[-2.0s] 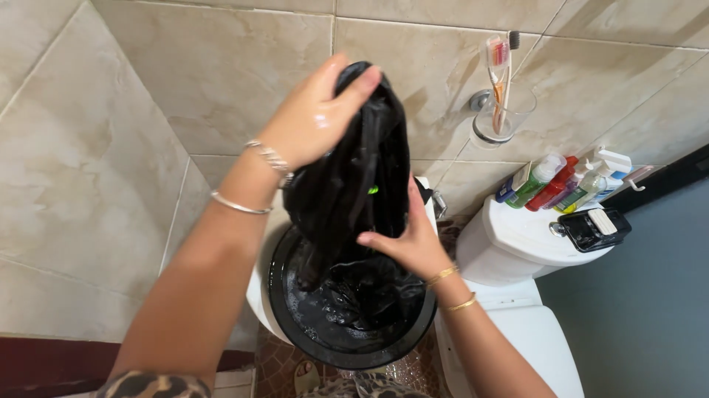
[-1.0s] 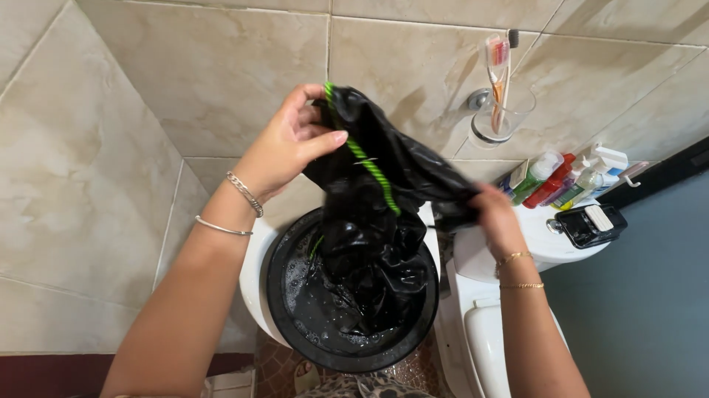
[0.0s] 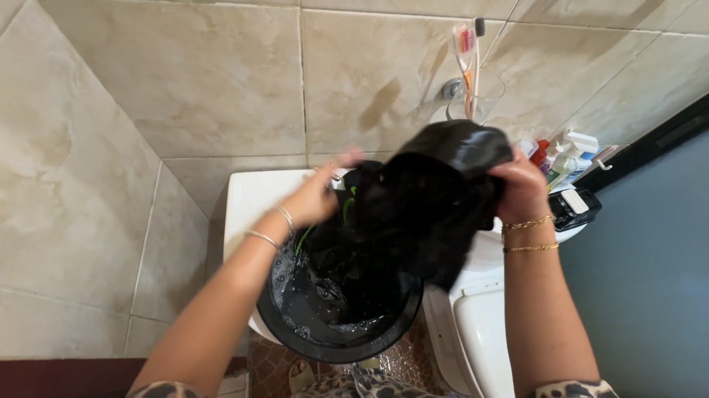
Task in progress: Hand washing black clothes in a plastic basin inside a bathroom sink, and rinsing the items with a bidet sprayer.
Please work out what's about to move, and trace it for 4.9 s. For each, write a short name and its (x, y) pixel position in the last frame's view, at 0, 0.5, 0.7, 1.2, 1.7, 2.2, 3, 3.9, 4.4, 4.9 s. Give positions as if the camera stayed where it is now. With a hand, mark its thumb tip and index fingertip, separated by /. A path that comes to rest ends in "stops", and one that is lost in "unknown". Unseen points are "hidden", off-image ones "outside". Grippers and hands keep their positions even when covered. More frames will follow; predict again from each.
black garment with green drawstring: (404, 221) (412, 202) (414, 202) (409, 218) (367, 203) (415, 212) (371, 170) (379, 211) (289, 181) (269, 175)
left hand: (331, 186)/(362, 148) (332, 158)/(336, 156) (345, 170)/(340, 149) (349, 189)/(336, 192) (300, 132)/(314, 102) (285, 179)/(281, 179) (333, 44)/(314, 19) (360, 186)/(363, 146) (208, 45)/(204, 13) (156, 43)/(160, 9)
right hand: (494, 166)/(479, 141) (548, 113)/(528, 105) (553, 111)/(534, 104) (513, 117)/(489, 108) (452, 126)/(449, 123) (540, 100)/(528, 101) (452, 147)/(469, 104) (416, 142)/(406, 138) (360, 219)/(348, 207) (325, 248)/(321, 227)

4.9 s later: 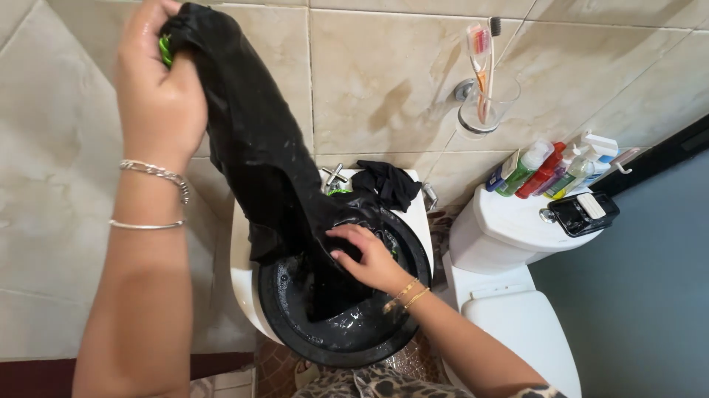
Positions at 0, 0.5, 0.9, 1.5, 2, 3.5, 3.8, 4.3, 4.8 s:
black garment with green drawstring: (282, 182) (277, 177) (306, 188) (368, 143) (366, 158) (357, 204) (343, 205) (396, 250) (359, 236)
left hand: (172, 52)/(176, 19) (125, 54)/(123, 9) (142, 60)/(144, 47) (271, 16)/(300, 20) (359, 120)/(356, 103) (338, 213)/(325, 199) (300, 189)/(304, 176) (358, 247)/(385, 237) (343, 211)/(358, 207)
right hand: (337, 255)/(333, 233) (398, 202)/(387, 190) (465, 152)/(455, 122) (490, 8)/(473, 9) (385, 261)/(419, 183) (396, 172)/(393, 177) (424, 233)/(402, 243) (420, 215)/(379, 202) (386, 244)/(380, 224)

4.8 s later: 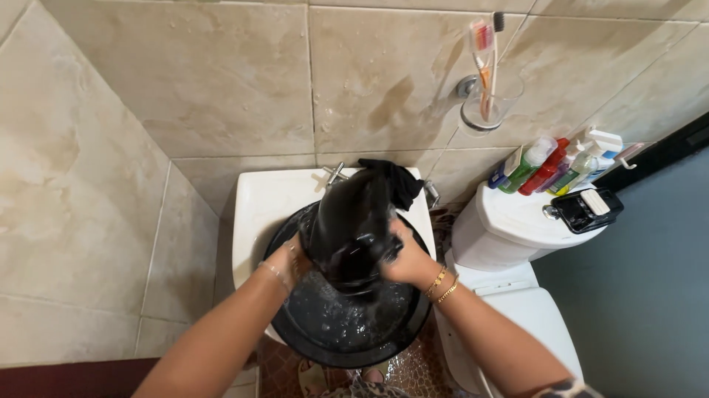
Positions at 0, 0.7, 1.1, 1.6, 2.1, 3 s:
black garment with green drawstring: (352, 234) (326, 196) (356, 229) (360, 227) (360, 255) (275, 173)
left hand: (335, 209)/(351, 205) (308, 171)/(293, 141) (343, 220)/(347, 208) (351, 234)/(341, 208) (379, 223)/(389, 222) (266, 134)/(271, 128)
right hand: (379, 243)/(373, 221) (396, 239)/(350, 265) (406, 213)/(376, 205) (396, 251)/(398, 218) (371, 331)/(357, 299) (267, 215)/(253, 205)

